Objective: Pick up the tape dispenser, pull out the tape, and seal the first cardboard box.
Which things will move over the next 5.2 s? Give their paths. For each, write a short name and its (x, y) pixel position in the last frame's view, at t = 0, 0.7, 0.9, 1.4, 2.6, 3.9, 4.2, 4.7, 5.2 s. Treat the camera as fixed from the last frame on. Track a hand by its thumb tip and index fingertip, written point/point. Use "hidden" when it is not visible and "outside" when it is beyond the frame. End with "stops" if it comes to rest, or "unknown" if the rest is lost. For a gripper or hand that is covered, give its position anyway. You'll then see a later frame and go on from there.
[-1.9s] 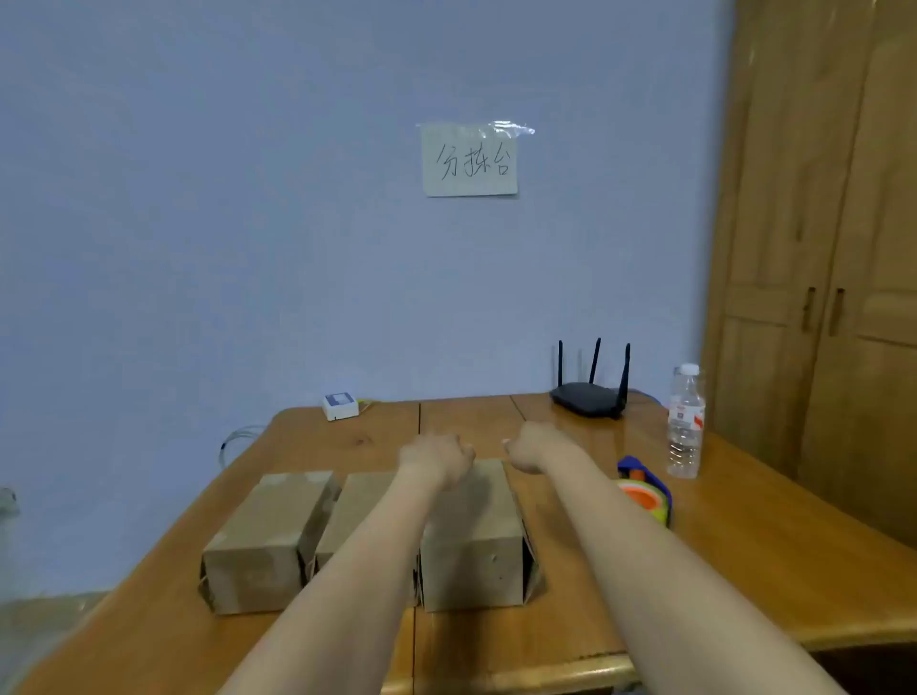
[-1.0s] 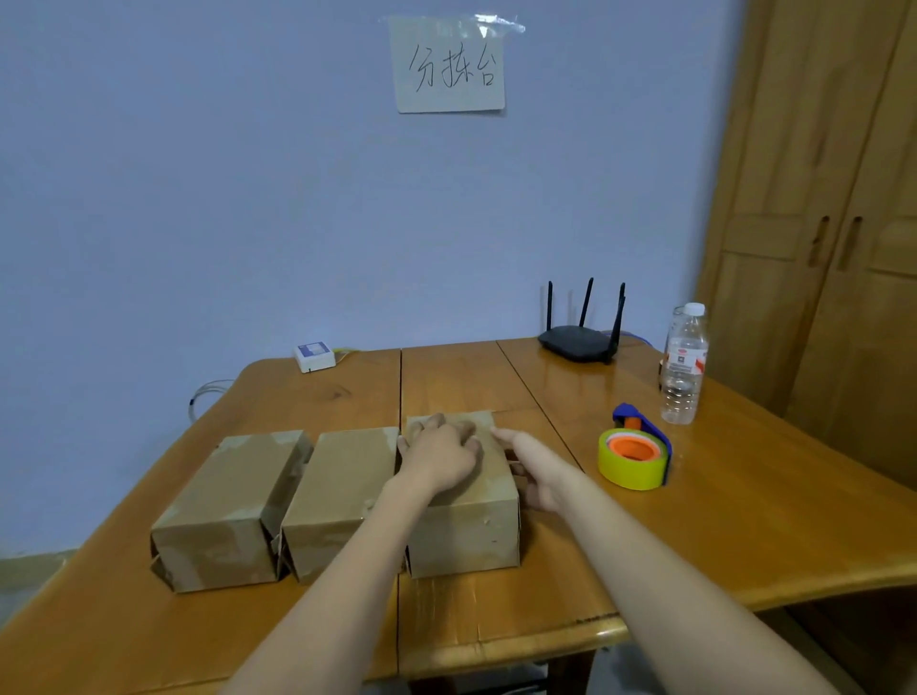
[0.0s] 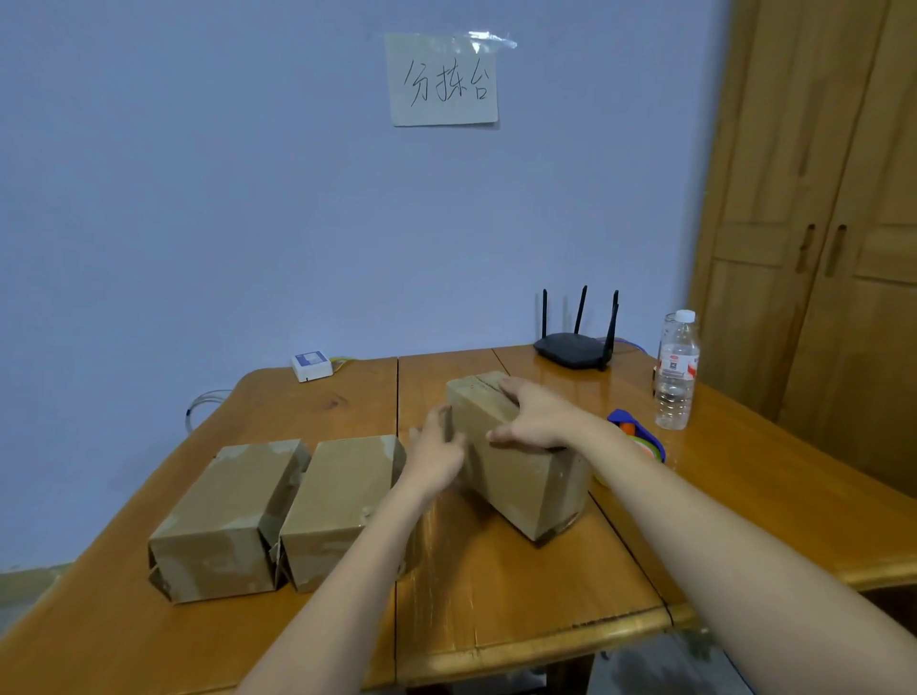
orange and blue tape dispenser with yellow tape roll: (636, 443) (636, 443) (636, 443) (636, 443) (636, 443) (634, 439) (658, 414) (627, 380) (586, 381)
left hand: (464, 428)/(452, 398) (477, 429)/(470, 421) (476, 433)/(468, 420) (492, 422)/(472, 395) (471, 415)/(483, 399) (636, 477)/(637, 456) (646, 437)/(648, 414) (642, 383)/(617, 373) (591, 364)/(576, 365)
right hand: (484, 432)/(490, 382) (481, 456)/(499, 404) (483, 452)/(504, 402) (515, 459)/(500, 405) (562, 398)/(552, 389) (641, 455)/(649, 449) (658, 435)/(666, 433) (627, 400)/(614, 391) (579, 388)/(573, 381)

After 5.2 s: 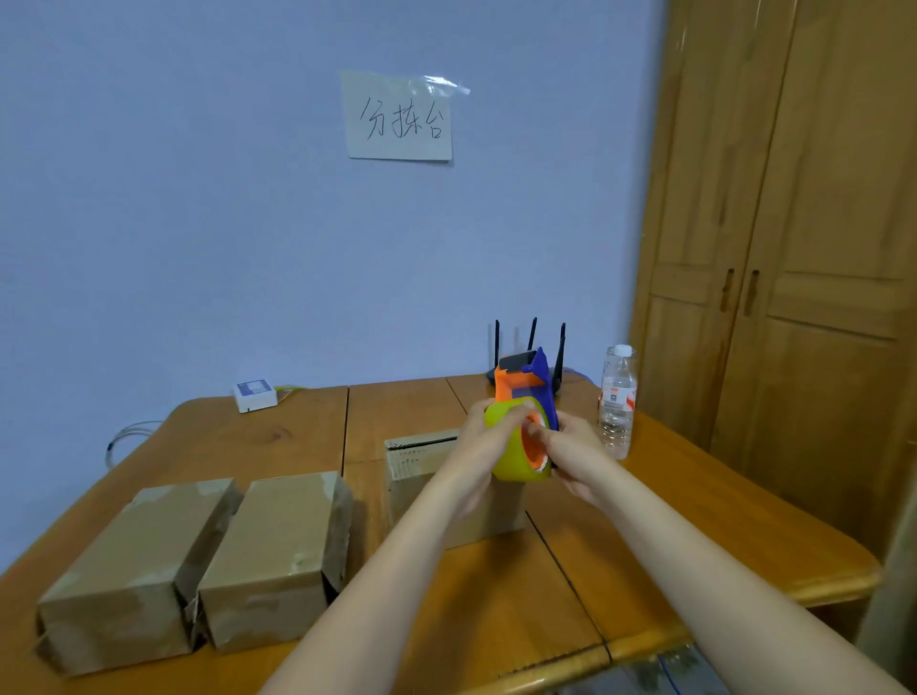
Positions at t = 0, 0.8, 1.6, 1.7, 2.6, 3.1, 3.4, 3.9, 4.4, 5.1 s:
brown cardboard box: (451, 489) (451, 489) (457, 495) (459, 498) (452, 510) stops
orange and blue tape dispenser with yellow tape roll: (521, 418) (441, 407) (398, 423) (399, 426) (413, 409) (417, 410) (420, 412) (421, 421) (427, 426) (418, 418)
left hand: (530, 399)/(518, 399) (435, 428)/(439, 419) (378, 445)/(376, 435) (377, 447)/(377, 438) (379, 403)/(407, 386) (385, 397)/(415, 375) (390, 399)/(418, 374) (389, 402)/(418, 380) (400, 404)/(422, 383) (377, 400)/(412, 377)
right hand: (522, 421)/(517, 414) (464, 420)/(458, 412) (515, 448)/(522, 455) (519, 455)/(529, 457) (520, 376)/(512, 398) (486, 396)/(481, 417) (485, 397)/(482, 412) (491, 423)/(483, 422) (502, 429)/(499, 428) (544, 432)/(540, 431)

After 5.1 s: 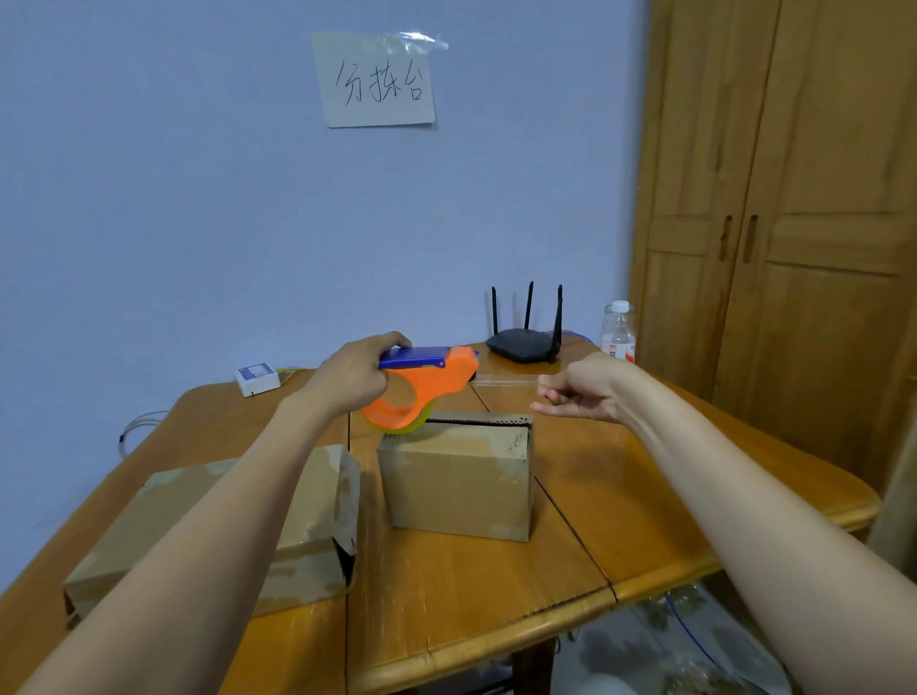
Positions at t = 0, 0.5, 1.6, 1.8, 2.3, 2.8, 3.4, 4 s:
orange and blue tape dispenser with yellow tape roll: (415, 385) (415, 378) (458, 342) (467, 338) (472, 340) (472, 341) (476, 344) (484, 344)
left hand: (375, 371)/(408, 346) (377, 367)/(410, 342) (420, 318)/(460, 303) (431, 313)/(472, 297) (439, 310)/(480, 298) (440, 312)/(480, 298) (442, 316)/(482, 301) (452, 315)/(491, 299)
right hand: (543, 391)/(539, 390) (591, 402)/(588, 405) (558, 465)/(557, 462) (555, 469)/(568, 463) (549, 474)/(565, 475) (537, 472)/(553, 476) (564, 461)/(565, 454) (474, 461)/(532, 424)

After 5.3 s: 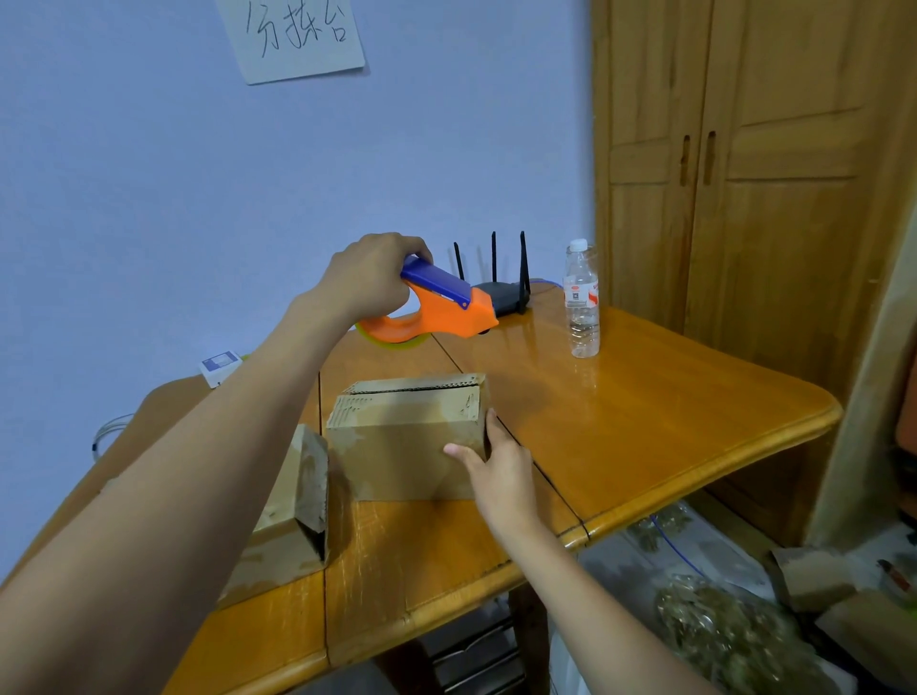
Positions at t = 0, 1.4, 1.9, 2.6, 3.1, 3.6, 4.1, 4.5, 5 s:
brown cardboard box: (408, 437) (424, 435) (426, 438) stops
orange and blue tape dispenser with yellow tape roll: (427, 304) (442, 301) (411, 316) (384, 368) (386, 373) (387, 374) (391, 375) (391, 376) (384, 375)
left hand: (386, 281)/(427, 255) (407, 277)/(436, 252) (372, 298)/(401, 269) (346, 351)/(375, 323) (347, 357)/(376, 333) (351, 357)/(380, 334) (356, 354)/(384, 333) (359, 355)/(385, 334) (349, 347)/(379, 329)
right hand: (449, 441)/(496, 403) (391, 401)/(406, 363) (376, 414)/(423, 372) (392, 435)/(437, 419) (394, 427)/(427, 421) (448, 397)/(471, 362) (422, 404)/(455, 370) stops

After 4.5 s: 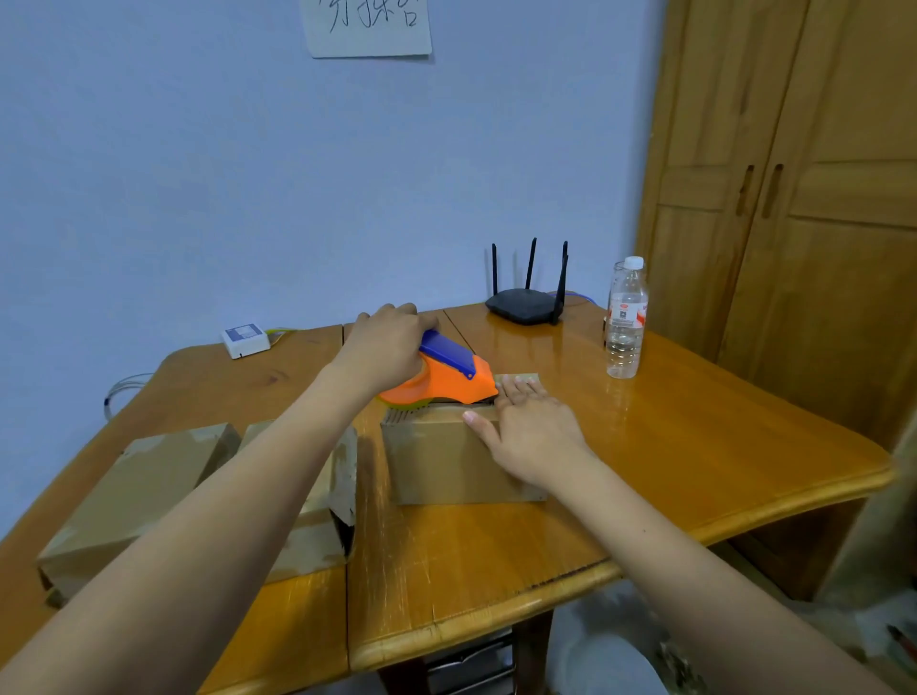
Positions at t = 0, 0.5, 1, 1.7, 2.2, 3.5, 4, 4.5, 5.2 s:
orange and blue tape dispenser with yellow tape roll: (436, 373) (428, 370) (425, 371) (411, 370) (413, 372) (365, 375) (364, 391) stops
left hand: (407, 347)/(433, 328) (398, 337)/(429, 322) (394, 336)/(427, 319) (378, 341)/(413, 324) (385, 345)/(418, 331) (327, 343)/(365, 329) (322, 366)/(362, 350) (324, 370)/(360, 354) (320, 374)/(357, 354)
right hand: (471, 410)/(502, 377) (473, 412)/(503, 377) (473, 411)/(502, 376) (473, 412)/(504, 377) (453, 419)/(481, 377) (453, 423)/(475, 380) (432, 424)/(448, 382) (419, 429)/(446, 379) (415, 434)/(438, 381)

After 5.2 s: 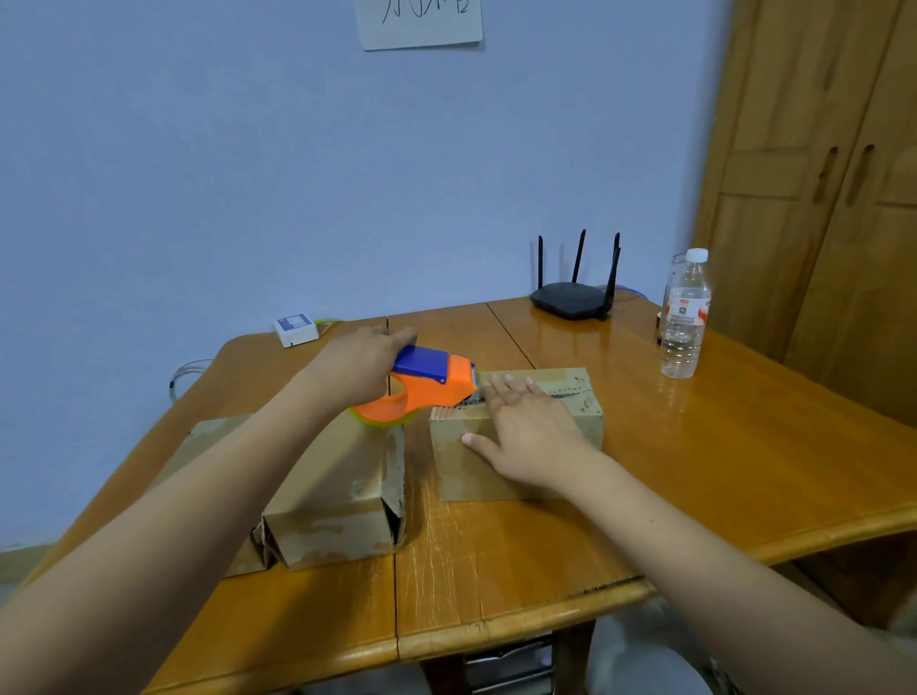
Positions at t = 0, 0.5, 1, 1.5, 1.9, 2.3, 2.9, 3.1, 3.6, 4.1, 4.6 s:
brown cardboard box: (517, 436) (516, 435) (517, 435) (535, 442) (561, 445) (585, 445) (613, 443) (608, 442) (604, 443) (604, 442) (597, 436)
orange and blue tape dispenser with yellow tape roll: (411, 385) (411, 384) (400, 384) (409, 392) (394, 396) (415, 402) (443, 418) (439, 418) (438, 392) (440, 427) (442, 433)
left hand: (371, 365)/(406, 346) (370, 358)/(409, 343) (364, 356)/(392, 344) (377, 370)/(398, 358) (361, 383)/(380, 364) (383, 387)/(401, 365) (410, 412)/(428, 385) (404, 410)/(424, 386) (390, 374)/(420, 353) (413, 416)/(424, 395) (411, 422)/(428, 401)
right hand: (464, 428)/(486, 376) (464, 428)/(481, 377) (467, 429)/(483, 378) (485, 439)/(495, 385) (510, 444)/(515, 387) (539, 442)/(536, 384) (554, 435)/(556, 376) (549, 439)/(551, 365) (555, 440)/(564, 363) (555, 440)/(547, 385) (521, 441)/(517, 377)

